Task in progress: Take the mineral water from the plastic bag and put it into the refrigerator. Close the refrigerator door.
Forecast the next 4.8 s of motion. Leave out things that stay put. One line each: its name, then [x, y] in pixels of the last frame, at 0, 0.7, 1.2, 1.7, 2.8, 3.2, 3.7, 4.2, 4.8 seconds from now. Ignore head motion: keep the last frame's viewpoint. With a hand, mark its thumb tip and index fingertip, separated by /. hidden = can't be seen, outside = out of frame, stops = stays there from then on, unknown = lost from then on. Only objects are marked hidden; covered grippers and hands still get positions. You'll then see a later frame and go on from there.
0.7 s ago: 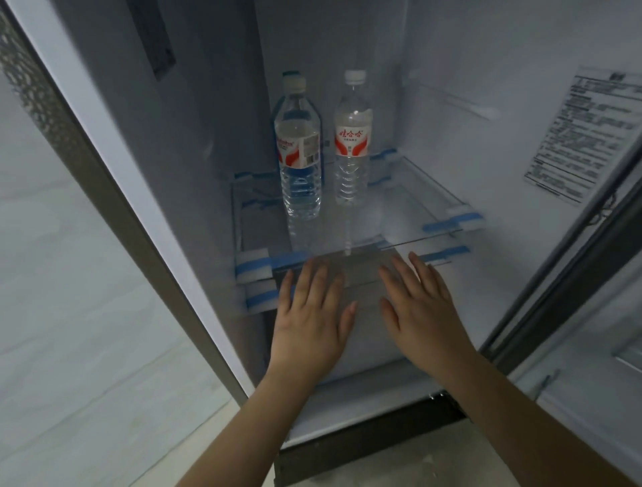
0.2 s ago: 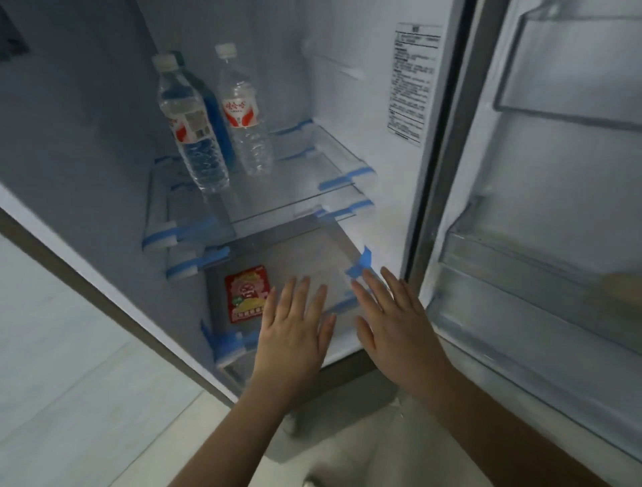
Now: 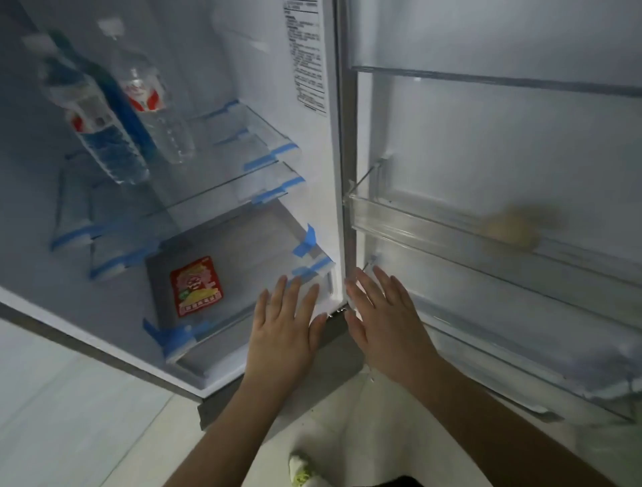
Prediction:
gray refrigerator door: [502, 196] [502, 196] [502, 196] [502, 196] [529, 356] [452, 390] [236, 413] [153, 339] [152, 278]
left hand: [320, 313]/[311, 293] [437, 374]/[452, 326] [418, 389]/[438, 335] [389, 381]/[410, 345] outside outside outside outside outside
right hand: [346, 302]/[351, 286] [510, 381]/[520, 367] [490, 428]/[509, 383] [435, 457]/[468, 414] outside outside outside outside [77, 480]/[51, 417]

